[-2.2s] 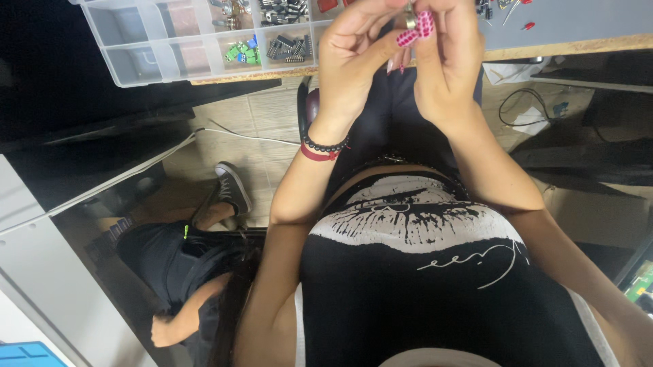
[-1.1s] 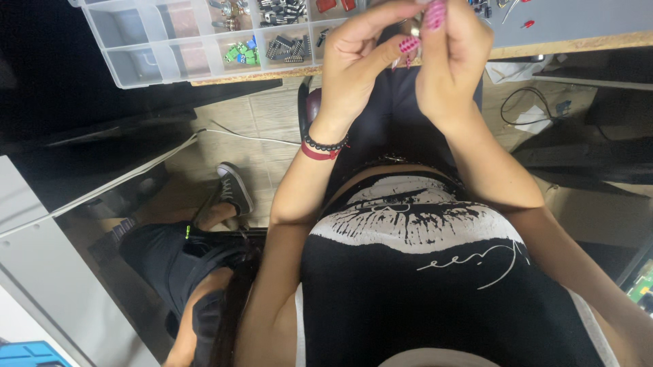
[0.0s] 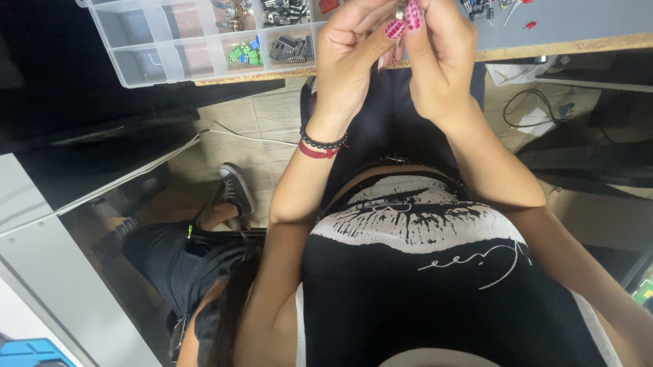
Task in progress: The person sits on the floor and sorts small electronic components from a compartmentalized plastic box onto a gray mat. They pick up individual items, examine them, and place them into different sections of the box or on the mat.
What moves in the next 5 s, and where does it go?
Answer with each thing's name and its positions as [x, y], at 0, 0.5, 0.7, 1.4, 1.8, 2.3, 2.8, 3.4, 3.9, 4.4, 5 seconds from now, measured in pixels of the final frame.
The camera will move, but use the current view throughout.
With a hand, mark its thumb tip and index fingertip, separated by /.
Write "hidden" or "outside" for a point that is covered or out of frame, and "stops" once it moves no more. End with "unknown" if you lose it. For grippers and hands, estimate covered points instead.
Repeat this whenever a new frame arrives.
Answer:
small round metal potentiometer: [401, 13] [408, 16] [411, 18] [422, 22] [415, 16] [423, 15] [419, 13] [414, 19] [418, 17] [434, 29] [411, 28]
left hand: [397, 23]/outside [406, 21]/outside [398, 29]/outside [406, 16]/[414, 7] [395, 19]/[397, 5] [405, 16]/[410, 6] [400, 17]/[407, 5] [397, 25]/[399, 7] [401, 29]/[403, 6] [422, 43]/[428, 14] [396, 37]/[408, 10]
right hand: [412, 18]/[396, 35] [414, 8]/outside outside [404, 35]/[434, 12] [435, 10]/[406, 14] outside/[415, 27] [438, 5]/[413, 28] [420, 30]/[413, 8] [429, 21]/[420, 20] [442, 34]/[419, 26] [423, 19]/[413, 31]

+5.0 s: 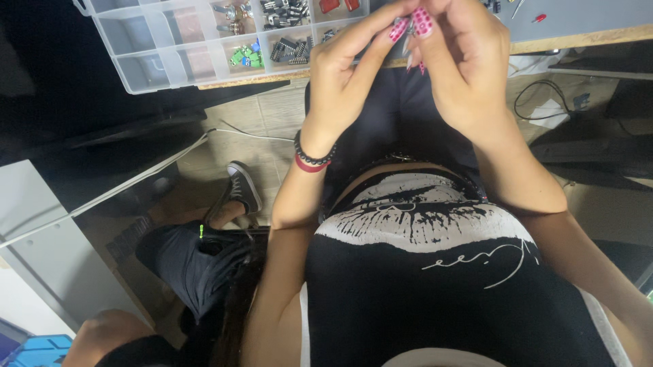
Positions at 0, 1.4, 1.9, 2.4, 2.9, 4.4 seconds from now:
small round metal potentiometer: [410, 24] [421, 13] [409, 18] [420, 14] [413, 21] [420, 17]
left hand: [395, 34]/[407, 6] [409, 27]/[411, 5] [397, 27]/[396, 15] [404, 23]/[402, 10] [408, 35]/[407, 21] [410, 25]/[403, 13]
right hand: [423, 15]/[412, 27] [434, 11]/[412, 25] [419, 22]/[407, 20] [435, 5]/[417, 33] [425, 7]/[405, 36] [437, 10]/[412, 32]

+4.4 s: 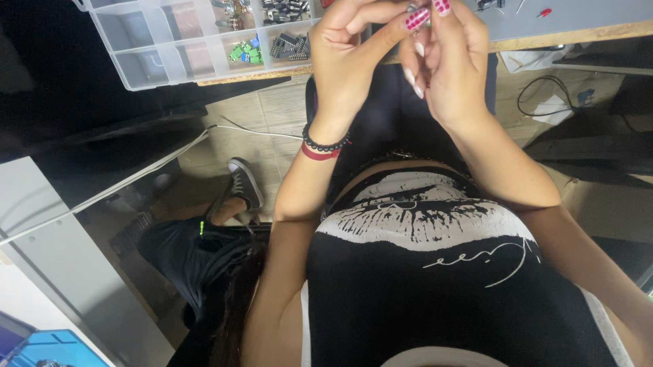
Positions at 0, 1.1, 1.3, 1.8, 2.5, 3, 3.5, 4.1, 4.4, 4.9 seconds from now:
small round metal potentiometer: [422, 10] [430, 15] [432, 15] [420, 7] [410, 10] [416, 13] [415, 14] [420, 14] [418, 18] [411, 19]
left hand: [413, 19]/[406, 7] [415, 16]/[411, 4] [410, 17]/[412, 5] [401, 17]/[394, 2] [397, 23]/[391, 11] [405, 20]/[399, 9] [402, 20]/[397, 14] [400, 19]/[406, 7] [401, 20]/[397, 9] [395, 26]/[395, 2]
right hand: [441, 3]/[415, 26] [443, 13]/[418, 30] [450, 4]/[426, 35] [427, 21]/outside [423, 14]/[406, 20] [429, 12]/[410, 28] outside/[409, 36] [437, 6]/[413, 32] [431, 10]/[409, 35] [422, 4]/[406, 37]

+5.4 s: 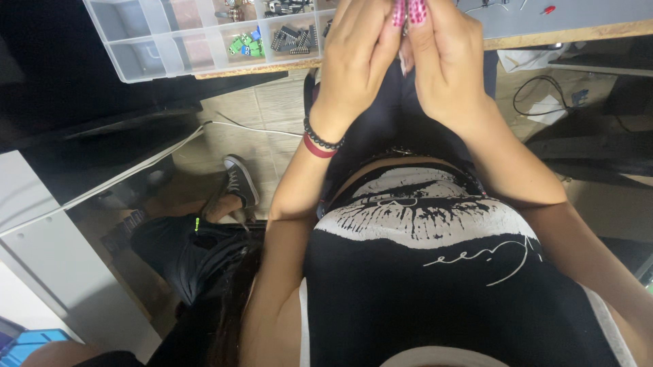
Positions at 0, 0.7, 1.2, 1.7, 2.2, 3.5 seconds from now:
small round metal potentiometer: [406, 26] [397, 8] [396, 13] [396, 6] hidden [294, 42]
left hand: [391, 19]/[397, 23] [377, 10]/[381, 30] [377, 9]/[386, 15] [365, 9]/outside [363, 12]/outside [294, 54]/[284, 39]
right hand: [416, 14]/[405, 38] [402, 20]/[410, 8] [392, 22]/[407, 8] [393, 9]/[403, 4] outside [307, 36]/[292, 30]

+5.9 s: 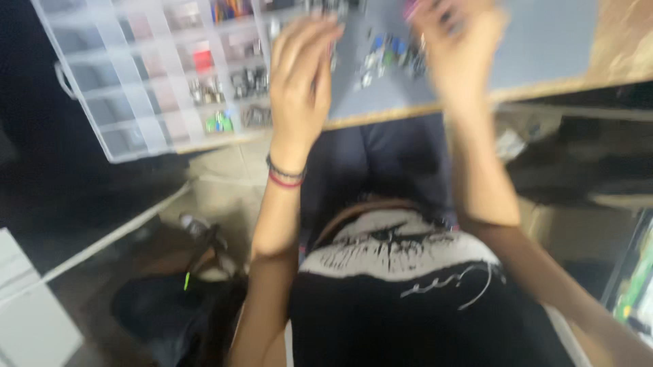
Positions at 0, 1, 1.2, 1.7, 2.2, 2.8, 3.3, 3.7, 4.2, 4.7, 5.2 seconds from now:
small black electronic component: hidden [354, 2] outside [338, 39] [320, 62] [333, 51] [339, 45] [323, 43] [325, 44] [328, 45] [332, 50]
left hand: [325, 51]/[339, 34] [315, 43]/[326, 24] [320, 45]/[325, 22] [323, 45]/[324, 35] [305, 54]/[303, 88] [319, 55]/[322, 65] [322, 55]/[328, 37] [311, 50]/[302, 25] [339, 67]/[301, 6] [321, 54]/[336, 43] [321, 59]/[328, 57]
right hand: [395, 17]/[409, 14] [365, 15]/outside [373, 14]/outside [341, 40]/[347, 33] [329, 77]/[327, 57] [343, 56]/[344, 59] [352, 45]/[351, 78] [334, 59]/[335, 55] [342, 70]/[326, 55] [343, 56]/[362, 47] [347, 47]/[361, 54]

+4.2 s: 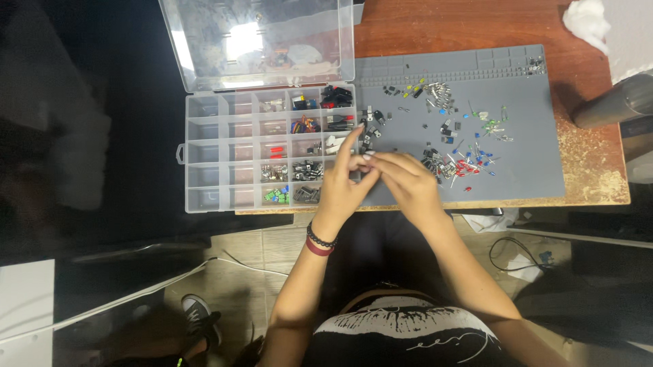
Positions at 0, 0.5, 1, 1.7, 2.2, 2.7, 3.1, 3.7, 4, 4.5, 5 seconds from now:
small black electronic component: [372, 154] [374, 154] [376, 158] [377, 161] [381, 159] [375, 155] [373, 156] [372, 156] [376, 156] [360, 157] [348, 179]
left hand: [378, 170]/[359, 130] [369, 160]/[379, 154] [369, 162]/[373, 162] [368, 165]/[375, 158] [370, 160]/[369, 167] [359, 157]/[367, 160] [361, 156]/[366, 157] [362, 154]/[367, 152] [375, 162]/[375, 142] [356, 159]/[359, 138] [343, 180]/[326, 144]
right hand: [381, 171]/[372, 161] [383, 163]/[398, 159] [386, 158]/[395, 164] [383, 156]/[376, 184] [386, 153]/[392, 174] [389, 152]/[383, 173] [381, 152]/[375, 166] [379, 160]/[384, 153] [377, 160]/[384, 152] [359, 175]/[366, 157] [346, 185]/[345, 170]

